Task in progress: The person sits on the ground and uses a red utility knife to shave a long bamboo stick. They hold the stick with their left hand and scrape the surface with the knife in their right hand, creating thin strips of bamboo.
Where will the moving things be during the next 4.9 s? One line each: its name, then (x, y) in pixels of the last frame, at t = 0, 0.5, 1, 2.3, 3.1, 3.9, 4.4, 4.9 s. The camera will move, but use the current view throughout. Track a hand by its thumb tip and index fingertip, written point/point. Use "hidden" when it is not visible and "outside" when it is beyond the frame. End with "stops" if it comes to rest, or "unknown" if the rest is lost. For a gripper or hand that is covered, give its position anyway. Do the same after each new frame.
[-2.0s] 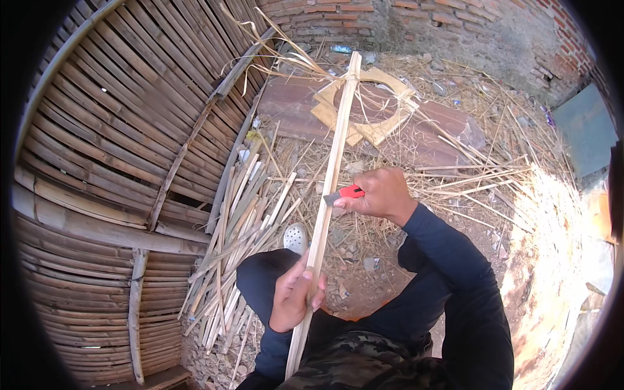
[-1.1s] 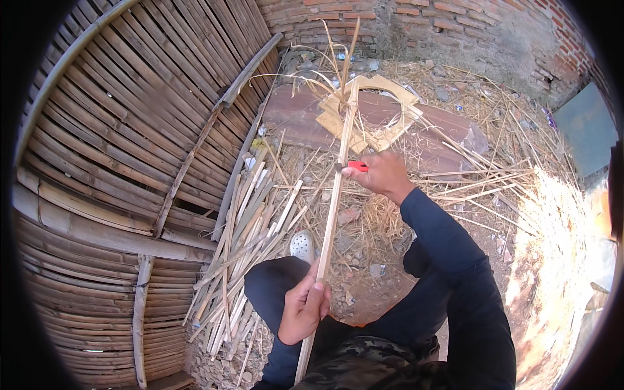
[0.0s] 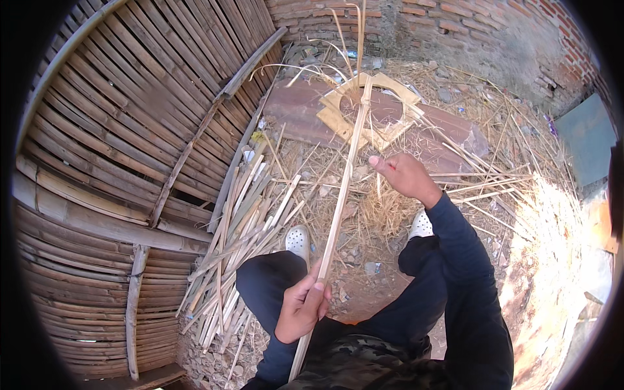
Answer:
long bamboo stick: (337, 216) (332, 221) (329, 220) (331, 221) (318, 216) (335, 224) (338, 230) (345, 227)
red utility knife: (383, 165) (364, 181) (361, 161) (354, 205) (337, 214) (372, 153) (372, 160) (390, 148)
left hand: (321, 284)/(324, 259) (320, 283)/(318, 256) (320, 288)/(317, 261) (320, 289)/(319, 264) (310, 285)/(307, 260) (322, 300)/(319, 274) (323, 303)/(322, 277) (327, 299)/(327, 273)
right hand: (370, 167)/(388, 182) (345, 195)/(371, 184) (346, 169)/(370, 165) (338, 217)/(362, 209) (321, 223)/(349, 214) (353, 166)/(374, 170) (356, 163)/(377, 158) (378, 123)/(390, 157)

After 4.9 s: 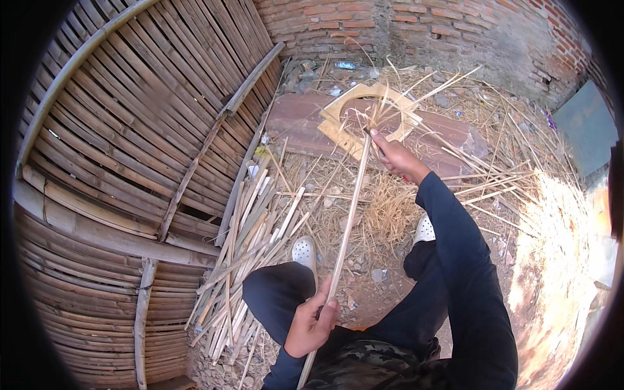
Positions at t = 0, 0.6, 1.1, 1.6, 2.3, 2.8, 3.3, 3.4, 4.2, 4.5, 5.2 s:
long bamboo stick: (347, 234) (335, 229) (330, 222) (334, 230) (332, 233) (341, 235) (347, 233) (335, 230) (329, 224) (341, 227) (335, 219)
red utility knife: (386, 156) (361, 188) (347, 217) (352, 208) (359, 178) (372, 161) (388, 150) (380, 175) (356, 182) (373, 146) (355, 219)
left hand: (333, 304)/(332, 279) (327, 293)/(323, 267) (321, 292)/(320, 267) (324, 300)/(324, 276) (323, 298)/(323, 274) (328, 304)/(327, 281) (329, 298)/(334, 274) (319, 287)/(327, 267) (315, 284)/(321, 261) (324, 297)/(329, 273) (319, 287)/(322, 263)
right hand: (374, 133)/(388, 165) (345, 198)/(370, 195) (334, 222)/(358, 211) (339, 216)/(363, 209) (343, 185)/(367, 182) (359, 169)/(379, 167) (372, 147)/(396, 164) (363, 181)/(389, 187) (342, 193)/(367, 186) (358, 148)/(380, 154) (340, 234)/(362, 218)

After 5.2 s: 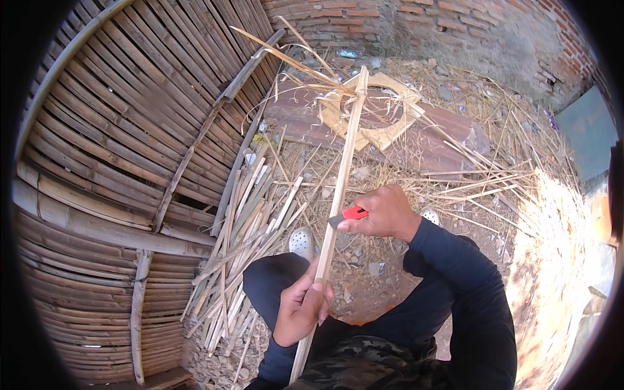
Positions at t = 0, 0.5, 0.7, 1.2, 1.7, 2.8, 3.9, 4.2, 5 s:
long bamboo stick: (335, 213) (346, 221) (333, 215) (338, 224) (356, 231) (335, 230) (345, 232) (336, 232) (342, 198)
red utility knife: (356, 213) (375, 155) (349, 211) (360, 188) (397, 137) (371, 152) (383, 135) (376, 145) (382, 177)
left hand: (318, 284)/(321, 258) (327, 291)/(330, 265) (318, 284)/(320, 257) (323, 295)/(324, 270) (334, 302)/(339, 279) (325, 299)/(321, 274) (330, 309)/(327, 283) (328, 298)/(327, 275) (344, 224)/(349, 232)
right hand: (340, 228)/(363, 212) (358, 159)/(380, 167) (334, 220)/(357, 211) (346, 192)/(371, 192) (385, 138)/(405, 150) (354, 155)/(377, 164) (367, 136)/(388, 140) (369, 129)/(385, 156) (366, 181)/(390, 184)

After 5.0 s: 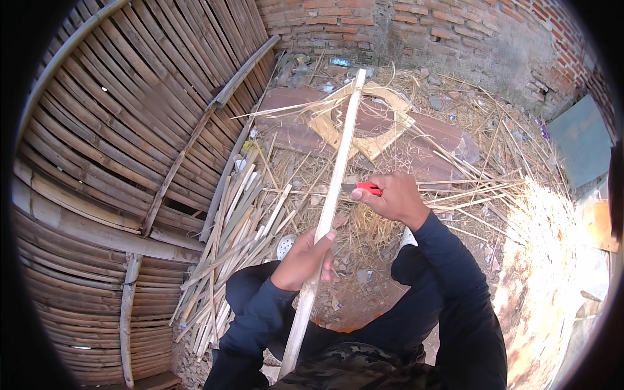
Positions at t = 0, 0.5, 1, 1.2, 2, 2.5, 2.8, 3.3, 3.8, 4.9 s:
long bamboo stick: (330, 209) (336, 193) (329, 194) (341, 200) (330, 203) (324, 203) (349, 215) (330, 213) (326, 210) (335, 211)
red utility knife: (370, 188) (359, 192) (358, 174) (373, 156) (353, 208) (348, 200) (384, 153) (361, 161) (349, 198) (374, 170)
left hand: (331, 234)/(336, 241) (337, 228)/(339, 232) (330, 233)/(332, 243) (336, 240)/(338, 250) (316, 236)/(327, 253) (314, 235)/(325, 254) (334, 246)/(341, 264) (324, 242)/(333, 259) (317, 240)/(325, 256) (328, 243)/(336, 257)
right hand: (354, 192)/(378, 195) (344, 206)/(369, 193) (344, 175)/(368, 176) (354, 162)/(376, 163) (339, 216)/(362, 208) (335, 209)/(361, 197) (362, 155)/(383, 164) (348, 170)/(372, 173) (335, 212)/(357, 199) (357, 169)/(379, 180)

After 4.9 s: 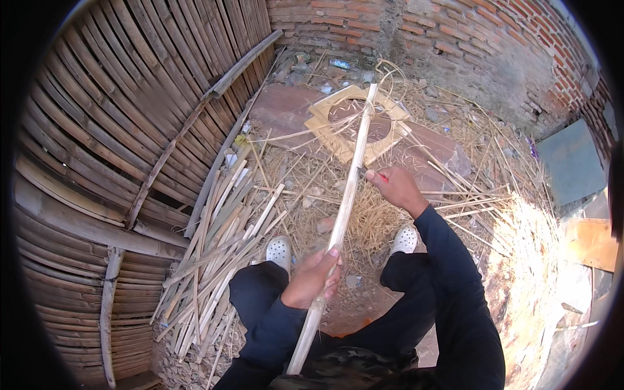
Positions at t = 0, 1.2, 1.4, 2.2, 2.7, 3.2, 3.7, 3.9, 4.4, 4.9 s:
long bamboo stick: (343, 216) (350, 224) (367, 230) (345, 196) (347, 198) (356, 210) (372, 222) (378, 227) (363, 227) (337, 214)
red utility knife: (380, 177) (386, 157) (410, 149) (374, 188) (372, 182) (392, 153) (414, 143) (424, 145) (407, 153) (367, 198)
left hand: (335, 249)/(341, 264) (345, 261)/(346, 270) (357, 270)/(358, 278) (351, 222)/(353, 208) (353, 228)/(355, 215) (361, 246)/(364, 230) (371, 262)/(375, 246) (376, 269)/(380, 254) (362, 262)/(367, 250) (331, 232)/(342, 238)
right hand: (365, 175)/(382, 188) (374, 153)/(392, 158) (397, 141)/(412, 153) (359, 196)/(374, 193) (357, 193)/(379, 185) (379, 154)/(395, 155) (404, 141)/(414, 145) (414, 136)/(420, 141) (413, 127)/(413, 159) (354, 201)/(377, 201)

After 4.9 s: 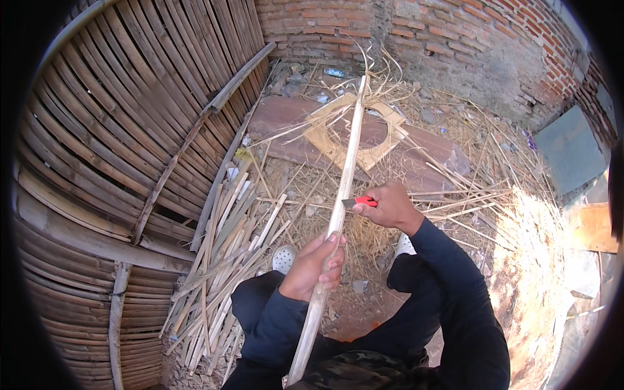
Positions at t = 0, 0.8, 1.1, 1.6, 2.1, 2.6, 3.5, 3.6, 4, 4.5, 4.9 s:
long bamboo stick: (337, 218) (337, 219) (362, 229) (351, 217) (339, 214) (340, 223) (340, 225) (342, 229) (360, 237) (350, 230) (340, 228)
red utility knife: (367, 202) (362, 194) (404, 149) (385, 171) (365, 193) (362, 205) (366, 183) (373, 169) (399, 157) (391, 170) (364, 216)
left hand: (333, 236)/(344, 241) (340, 246)/(345, 245) (363, 264)/(365, 260) (341, 250)/(350, 263) (333, 246)/(342, 254) (335, 249)/(345, 259) (340, 258)/(343, 263) (342, 260)/(345, 265) (358, 272)/(360, 274) (351, 266)/(354, 264) (344, 261)/(348, 257)
right hand: (354, 206)/(376, 205) (349, 198)/(370, 191) (390, 149)/(402, 155) (375, 168)/(388, 186) (349, 202)/(372, 199) (351, 207)/(371, 207) (354, 190)/(373, 184) (359, 178)/(378, 175) (386, 153)/(400, 157) (387, 159)/(396, 184) (351, 228)/(375, 219)

